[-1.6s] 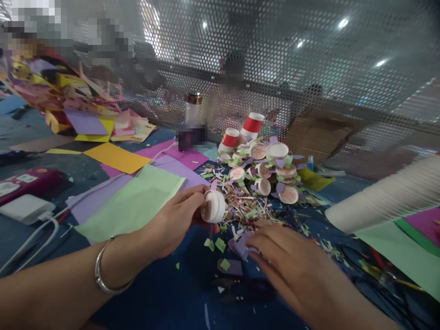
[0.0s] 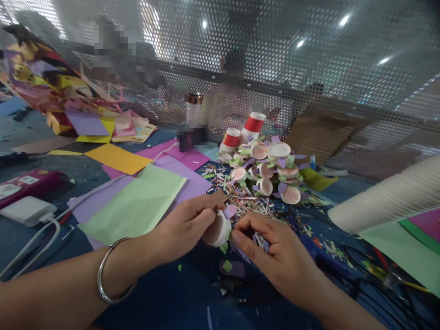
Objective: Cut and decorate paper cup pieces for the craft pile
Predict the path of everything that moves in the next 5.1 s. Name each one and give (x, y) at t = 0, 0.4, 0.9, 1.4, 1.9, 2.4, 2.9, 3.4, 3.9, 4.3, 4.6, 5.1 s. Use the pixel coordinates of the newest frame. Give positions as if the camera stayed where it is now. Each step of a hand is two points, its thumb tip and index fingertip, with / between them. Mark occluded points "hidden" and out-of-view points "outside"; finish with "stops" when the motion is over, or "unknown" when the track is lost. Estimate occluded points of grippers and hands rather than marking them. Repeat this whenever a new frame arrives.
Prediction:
white paper cup base: (217, 229) (218, 231) (218, 226) (212, 212) (213, 212) (212, 209) (212, 211) (217, 216) (220, 221) stops
small green paper tab: (229, 235) (229, 236) (235, 230) (229, 209) (230, 209) (229, 204) (229, 207) (236, 216) (239, 222) stops
left hand: (215, 211)/(224, 223) (214, 215)/(223, 226) (217, 213)/(222, 226) (210, 202)/(206, 216) (211, 201)/(207, 215) (210, 201)/(213, 210) (210, 202)/(207, 216) (216, 209)/(220, 217) (216, 211)/(227, 219) (216, 211)/(228, 220) (217, 211)/(229, 212) (216, 213)/(230, 215)
right hand: (234, 231)/(240, 248) (231, 233)/(239, 247) (239, 221)/(239, 236) (226, 244)/(221, 243) (230, 244)/(225, 247) (235, 230)/(233, 233) (234, 232)/(231, 223) (228, 236)/(232, 198) (224, 240)/(229, 201) (224, 240)/(228, 203) (223, 242)/(227, 204) (223, 245)/(227, 207)

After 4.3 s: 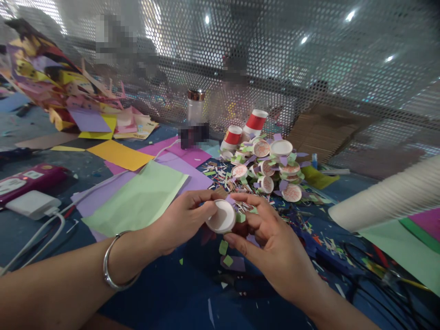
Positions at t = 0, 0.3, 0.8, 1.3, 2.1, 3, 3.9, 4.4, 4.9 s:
white paper cup base: (221, 216) (222, 218) (222, 219) (215, 210) (221, 219) (223, 217) (234, 215) (220, 200) (227, 214)
small green paper tab: (241, 217) (241, 218) (240, 220) (234, 207) (241, 217) (244, 221) hidden hidden hidden
small green paper tab: hidden hidden hidden (223, 227) (229, 240) (229, 238) (240, 235) (228, 217) hidden
left hand: (218, 207)/(229, 216) (218, 207)/(230, 208) (217, 209)/(231, 212) (214, 202)/(221, 206) (220, 208)/(227, 216) (224, 208)/(232, 208) (236, 225)/(232, 206) (222, 199)/(214, 193) (230, 208)/(219, 207)
right hand: (225, 235)/(229, 199) (224, 237)/(229, 200) (224, 240)/(228, 203) (231, 234)/(233, 199) (242, 218)/(241, 209) (254, 203)/(250, 202) (246, 206)/(247, 203) (240, 213)/(239, 216) (312, 269)/(311, 267)

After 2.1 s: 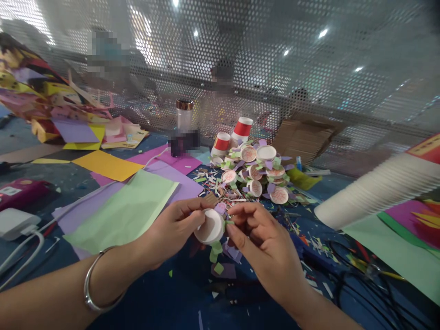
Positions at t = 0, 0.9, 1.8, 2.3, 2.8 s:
white paper cup base: (210, 226) (211, 225) (222, 221) (208, 208) (215, 221)
small green paper tab: (217, 247) (217, 245) (227, 241) (216, 224) hidden
left hand: (208, 216)/(215, 223) (212, 215)/(220, 214) (223, 232)/(220, 212) (210, 207)/(202, 201) (217, 215)/(207, 214)
right hand: (229, 224)/(228, 215) (239, 208)/(237, 207) (233, 212)/(234, 208) (228, 219)/(228, 222) (299, 270)/(299, 268)

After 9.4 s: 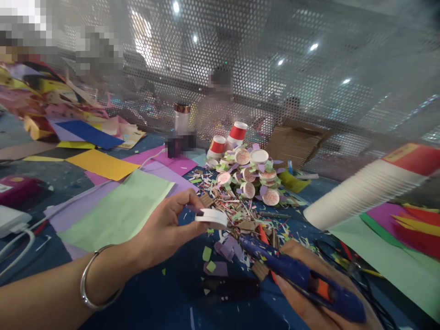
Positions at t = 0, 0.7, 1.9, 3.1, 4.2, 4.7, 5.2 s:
white paper cup base: (212, 218) (206, 207) (200, 206) (214, 240) stops
blue hot glue gun: hidden (300, 240) (288, 255) stops
small green paper square: (211, 267) (211, 267) (208, 266) (230, 242) (229, 245) (231, 240) (232, 238)
left hand: (214, 222)/(202, 218) (206, 208)/(201, 206) (199, 205)/(197, 202) (214, 246)/(204, 232) (213, 248)/(204, 236) (219, 247)/(205, 234) (218, 243)/(208, 231)

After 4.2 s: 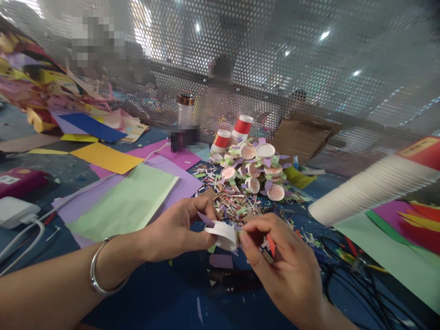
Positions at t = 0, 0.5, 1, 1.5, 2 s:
white paper cup base: (222, 236) (223, 234) (222, 234) (219, 225) (202, 193)
small green paper square: (239, 238) (241, 234) (241, 232) (238, 220) (214, 184)
left hand: (220, 242)/(210, 230) (226, 240)/(212, 228) (226, 237)/(215, 224) (222, 226)/(213, 212) (205, 192)/(198, 190)
right hand: (246, 235)/(244, 239) (243, 234)/(241, 228) (241, 233)/(238, 235) (248, 242)/(245, 219) (233, 237)/(227, 233)

